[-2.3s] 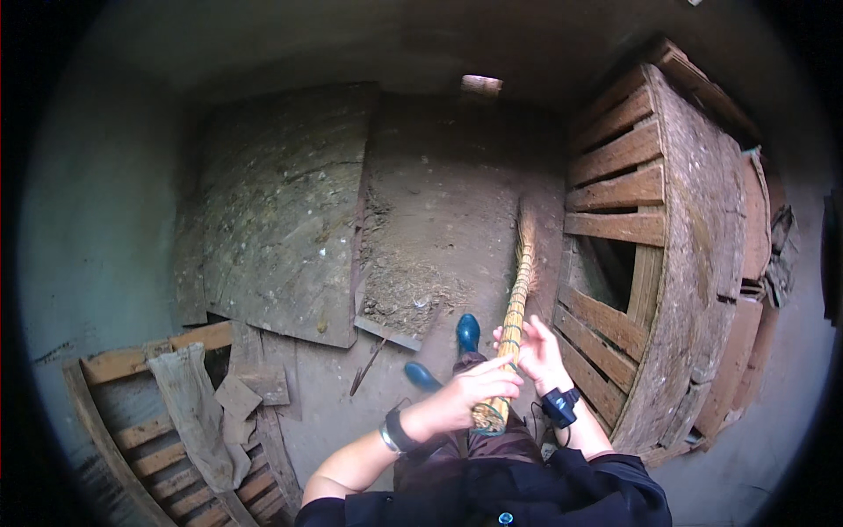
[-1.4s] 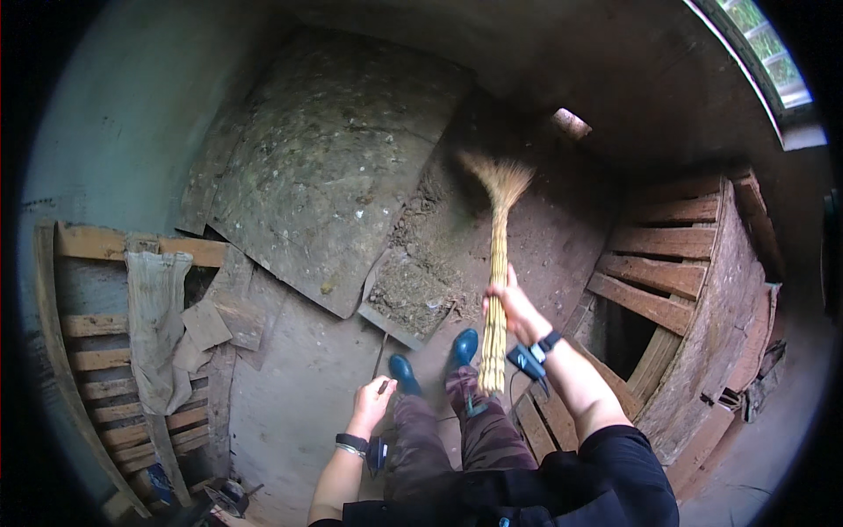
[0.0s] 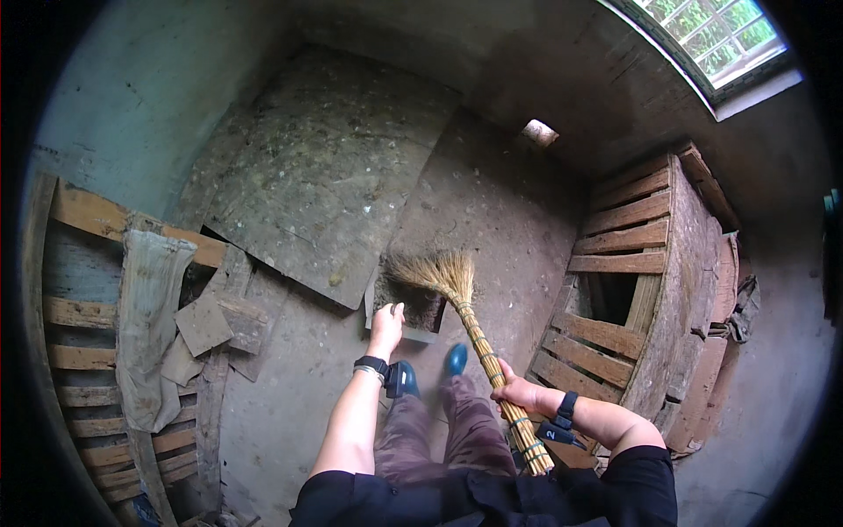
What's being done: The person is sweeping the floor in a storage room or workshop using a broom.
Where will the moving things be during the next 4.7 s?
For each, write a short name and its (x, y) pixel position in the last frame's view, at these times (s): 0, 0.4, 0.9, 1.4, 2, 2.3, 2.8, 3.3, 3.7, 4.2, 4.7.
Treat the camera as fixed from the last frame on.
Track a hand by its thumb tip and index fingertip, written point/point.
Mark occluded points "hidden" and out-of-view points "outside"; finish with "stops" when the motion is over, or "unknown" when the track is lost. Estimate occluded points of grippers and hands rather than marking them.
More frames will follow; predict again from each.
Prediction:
straw broom: (476, 332) (498, 360) (507, 366) (519, 335) (518, 300) (521, 306) (541, 276) (571, 278) (522, 307) (548, 338) (530, 360)
long-handled metal dustpan: (411, 306) (428, 315) (442, 308) (449, 290) (461, 265) (455, 275) (454, 276) (441, 285) (435, 289) (436, 300) (420, 307)
left hand: (402, 304)/(400, 319) (413, 302)/(410, 317) (425, 329)/(423, 344) (427, 317)/(422, 332) (435, 292)/(427, 306) (431, 305)/(424, 318) (428, 310)/(421, 324) (422, 314)/(416, 328) (420, 311)/(413, 323) (421, 331)/(413, 342) (423, 341)/(414, 350)
right hand: (491, 396)/(500, 360) (520, 427)/(523, 391) (537, 448)/(527, 428) (543, 411)/(547, 379) (518, 338)/(529, 311) (545, 352)/(538, 331) (531, 287)/(543, 269) (573, 287)/(580, 281) (521, 320)/(530, 312) (545, 354)/(553, 347) (529, 379)/(535, 368)

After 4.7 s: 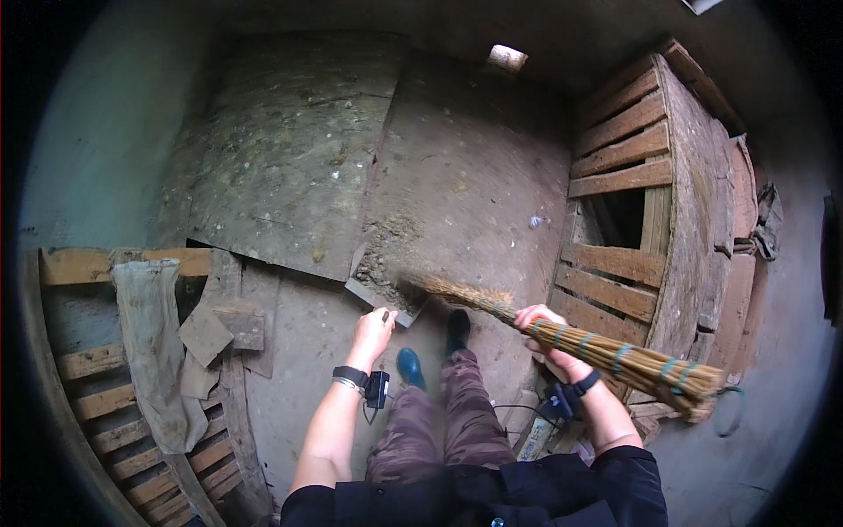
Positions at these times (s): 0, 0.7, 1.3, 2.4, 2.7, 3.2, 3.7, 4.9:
straw broom: (520, 319) (474, 218) (488, 330) (493, 306) (565, 249) (535, 261) (502, 274) (459, 251)
long-handled metal dustpan: (387, 274) (390, 277) (389, 294) (381, 314) (393, 301) (393, 299) (394, 290) (394, 290)
left hand: (396, 313)/(390, 324) (379, 310)/(380, 326) (384, 323)/(385, 339) (366, 343)/(369, 357) (366, 335)/(368, 351) (362, 339)/(366, 353) (391, 365)/(378, 353) (448, 364)/(447, 356)
right hand: (522, 344)/(527, 328) (467, 224)/(468, 218) (493, 356)/(492, 341) (503, 328)/(506, 315) (549, 252)/(554, 243) (523, 277)/(528, 264) (492, 283)/(497, 273) (439, 290)/(442, 277)

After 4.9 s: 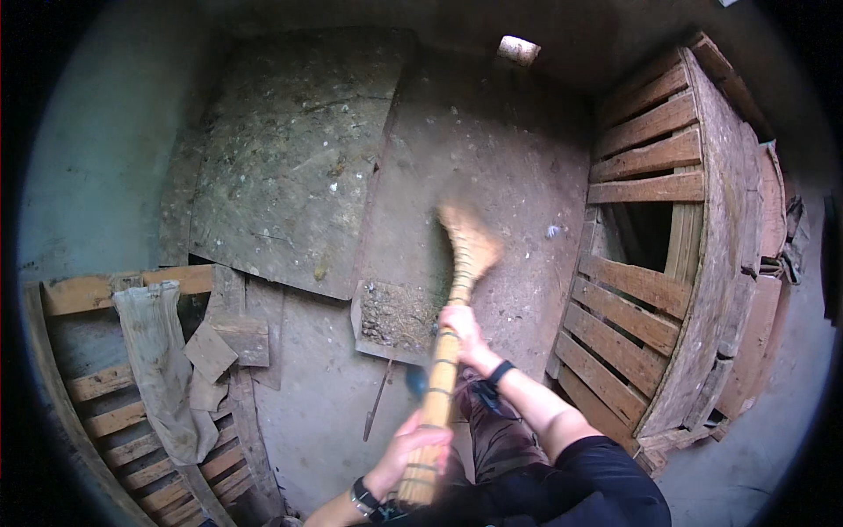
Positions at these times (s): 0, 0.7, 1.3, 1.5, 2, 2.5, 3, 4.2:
straw broom: (458, 303) (439, 302) (463, 238) (424, 317) (408, 428) (506, 455) (585, 333) (474, 491)
long-handled metal dustpan: (395, 320) (395, 320) (395, 320) (387, 345) (371, 381) (383, 383) (405, 369) (373, 396)
left hand: (440, 435)/(442, 422) (424, 444)/(427, 424) (387, 415)/(354, 394) (390, 419)/(389, 417) (360, 429)/(364, 438) (364, 428)/(366, 440) (366, 416)/(370, 428) (343, 449)/(345, 458)
right hand: (442, 337)/(444, 325) (428, 338)/(427, 326) (441, 245)/(448, 233) (419, 324)/(420, 312) (409, 447)/(407, 436) (497, 473)/(509, 453) (574, 332)/(587, 324) (467, 499)/(474, 490)

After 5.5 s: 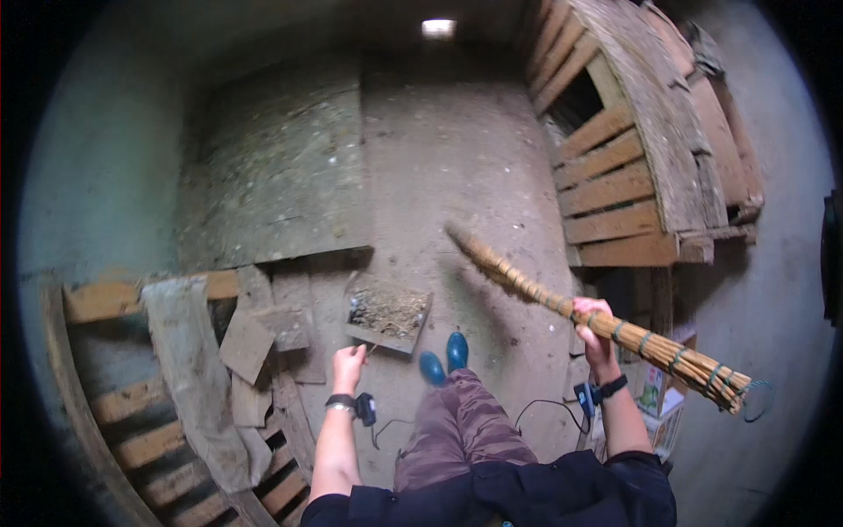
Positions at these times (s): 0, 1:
straw broom: (569, 308) (545, 294)
right hand: (577, 324)/(583, 309) (566, 306)/(570, 290)

